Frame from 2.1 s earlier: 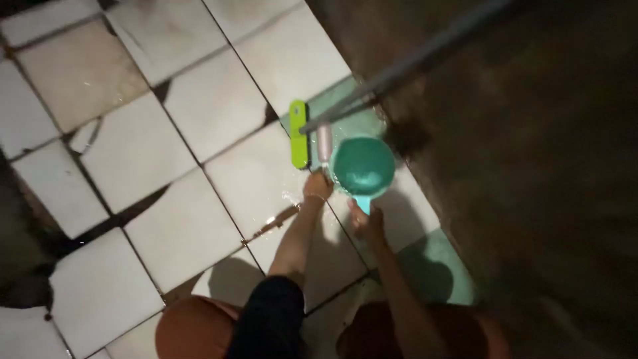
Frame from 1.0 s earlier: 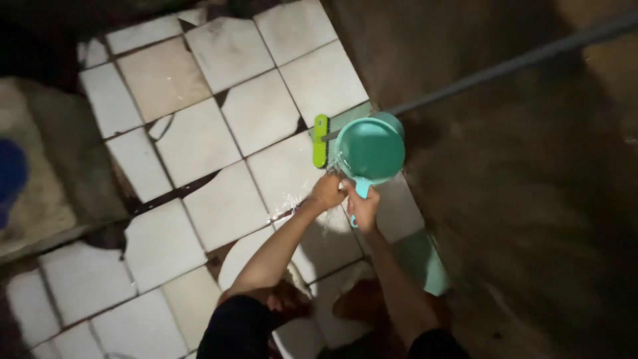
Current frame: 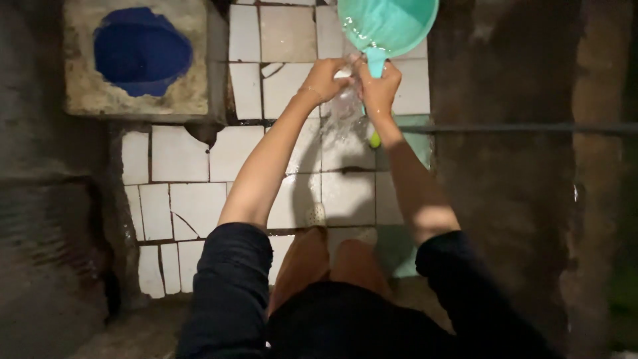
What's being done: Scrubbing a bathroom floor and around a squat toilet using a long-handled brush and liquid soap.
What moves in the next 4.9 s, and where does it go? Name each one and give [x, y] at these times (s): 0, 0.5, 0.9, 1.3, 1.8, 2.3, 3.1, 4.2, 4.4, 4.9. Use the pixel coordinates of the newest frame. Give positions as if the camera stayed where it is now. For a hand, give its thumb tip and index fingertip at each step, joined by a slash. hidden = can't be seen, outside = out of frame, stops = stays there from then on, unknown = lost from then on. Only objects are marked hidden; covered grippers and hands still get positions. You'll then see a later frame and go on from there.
teal plastic water dipper: [387, 20] [293, 8] [291, 20] [464, 46] outside outside [634, 134] stops
pink soap bottle with white pump: [345, 77] [279, 73] [286, 80] [391, 98] [539, 108] [531, 90] [318, 126] [90, 240] [96, 239] [76, 285]
left hand: [350, 82]/[347, 67] [289, 75]/[284, 64] [299, 81]/[293, 70] [392, 99]/[396, 86] [529, 104]/[540, 90] [517, 87]/[529, 72] [300, 85]/[308, 81] [39, 206]/[100, 176] [40, 213]/[95, 182] [29, 262]/[62, 242]
right hand: [356, 56]/[359, 60] [286, 41]/[293, 57] [294, 63]/[298, 78] [427, 78]/[419, 95] [593, 102]/[568, 115] [588, 100]/[590, 105] [302, 128]/[298, 77] [82, 236]/[27, 214] [92, 232]/[45, 202] [78, 284]/[35, 266]

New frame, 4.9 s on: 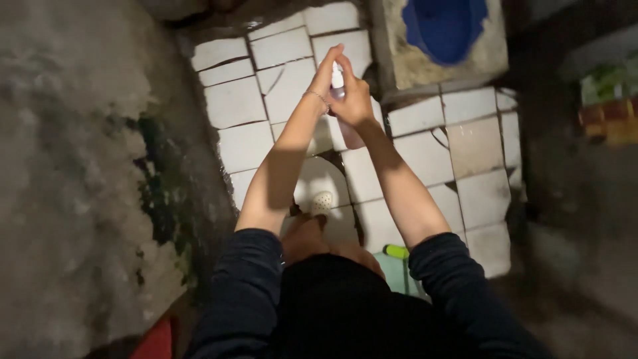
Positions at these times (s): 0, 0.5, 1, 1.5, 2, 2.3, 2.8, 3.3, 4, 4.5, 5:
pink soap bottle with white pump: [341, 100] [299, 104] [394, 111] [624, 296] outside outside outside outside outside outside hidden
long-handled green scrub brush: [398, 251] [398, 251] [398, 251] [398, 251] [398, 251] [398, 251] [398, 251] [398, 251] [473, 287] [479, 256] [398, 141]
left hand: [338, 44]/[348, 61] [290, 46]/[302, 61] [407, 65]/[407, 80] [562, 249]/[577, 251] outside outside outside outside outside [528, 293]/[519, 289] [424, 174]/[428, 173]
right hand: [325, 94]/[338, 53] [280, 91]/[289, 51] [387, 88]/[416, 60] [594, 263]/[624, 267] outside outside outside outside outside [625, 325]/[630, 331] [505, 184]/[489, 210]

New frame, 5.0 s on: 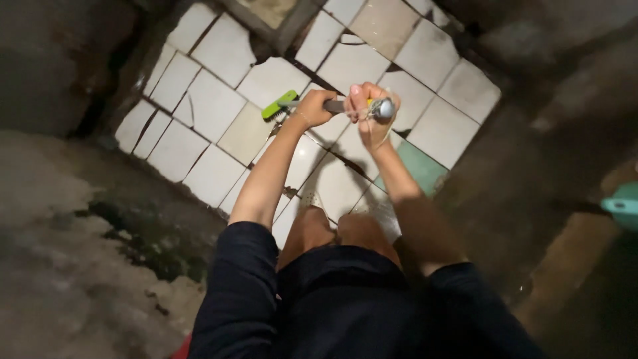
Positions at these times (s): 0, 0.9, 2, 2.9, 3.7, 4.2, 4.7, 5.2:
long-handled green scrub brush: [280, 105] [178, 138] [87, 124] [100, 59] [119, 25] outside outside outside
left hand: [333, 111]/[336, 107] [241, 91]/[240, 109] [162, 67]/[166, 77] [178, 22]/[176, 33] outside/[190, 4] outside outside outside
right hand: [354, 85]/[362, 111] [231, 90]/[252, 107] [107, 38]/[143, 56] [131, 4]/[157, 28] outside outside outside outside

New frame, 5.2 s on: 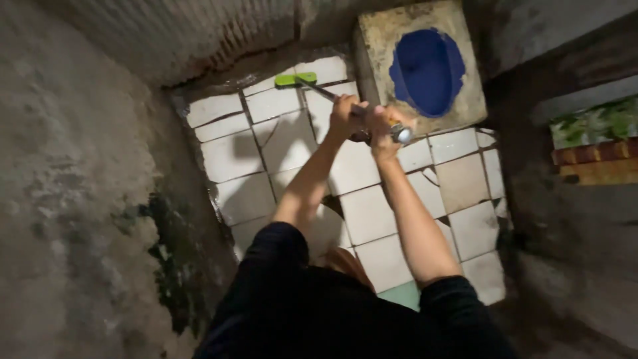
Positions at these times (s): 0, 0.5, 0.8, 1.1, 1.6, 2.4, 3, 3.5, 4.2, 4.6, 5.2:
long-handled green scrub brush: [296, 79] [295, 56] [296, 68] [302, 97] [322, 104] [349, 81] [350, 94] [361, 97] [352, 86] [366, 73] [418, 102]
left hand: [374, 110]/[363, 107] [358, 90]/[350, 97] [358, 90]/[348, 99] [371, 101]/[366, 103] [396, 115]/[393, 112] [400, 111]/[397, 113] [395, 124]/[389, 122] [404, 118]/[402, 119] [391, 112]/[380, 114] [419, 122]/[406, 118] [456, 122]/[453, 118]
right hand: [383, 107]/[380, 123] [362, 102]/[367, 111] [366, 95]/[370, 102] [396, 78]/[393, 99] [427, 107]/[426, 122] [423, 104]/[418, 125] [420, 112]/[420, 135] [431, 109]/[430, 128] [424, 125]/[402, 128] [464, 145]/[435, 142] [536, 111]/[509, 121]

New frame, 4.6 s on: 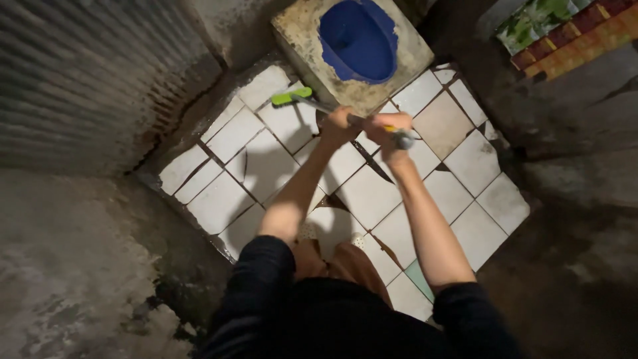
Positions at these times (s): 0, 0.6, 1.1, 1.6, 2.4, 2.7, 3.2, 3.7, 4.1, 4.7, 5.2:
long-handled green scrub brush: [291, 97] [351, 104] [369, 86] [378, 90] [384, 104] [441, 83] [414, 134] [449, 134] [455, 73] [449, 146] [439, 146]
left hand: [367, 117]/[355, 117] [401, 103]/[398, 101] [396, 84]/[393, 85] [390, 77]/[388, 73] [406, 86]/[395, 88] [429, 93]/[417, 91] [435, 102]/[426, 107] [450, 109]/[450, 98] [431, 93]/[427, 90] [450, 89]/[438, 83] [441, 95]/[429, 88]
right hand: [396, 135]/[376, 137] [449, 77]/[436, 92] [451, 77]/[455, 87] [455, 56]/[458, 79] [456, 44]/[458, 73] [489, 46]/[496, 69] [485, 77]/[508, 85] [494, 97]/[514, 98] [483, 57]/[480, 62] [482, 78]/[491, 83] [477, 92]/[500, 91]

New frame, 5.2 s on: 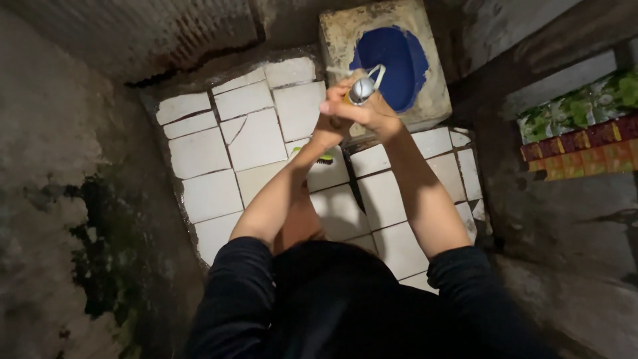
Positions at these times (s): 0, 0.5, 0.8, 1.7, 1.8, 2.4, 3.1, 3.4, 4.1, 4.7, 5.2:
long-handled green scrub brush: [315, 155] [301, 141] [301, 78] [306, 81] [312, 109] [302, 104] [305, 103] [303, 83] [299, 87] [296, 73] [303, 78]
left hand: [354, 116]/[347, 107] [361, 108]/[359, 110] [348, 112]/[347, 111] [369, 119]/[362, 121] [369, 120]/[365, 122] [359, 120]/[354, 121] [360, 114]/[363, 117] [356, 118]/[351, 119] [364, 112]/[356, 122] [355, 101]/[355, 98] [359, 113]/[353, 115]
right hand: [322, 102]/[346, 111] [344, 86]/[363, 102] [354, 113]/[352, 140] [389, 112]/[383, 138] [391, 99]/[384, 129] [361, 118]/[364, 123] [374, 87]/[367, 112] [356, 104]/[351, 123] [359, 116]/[356, 127] [353, 102]/[362, 125] [353, 120]/[349, 119]

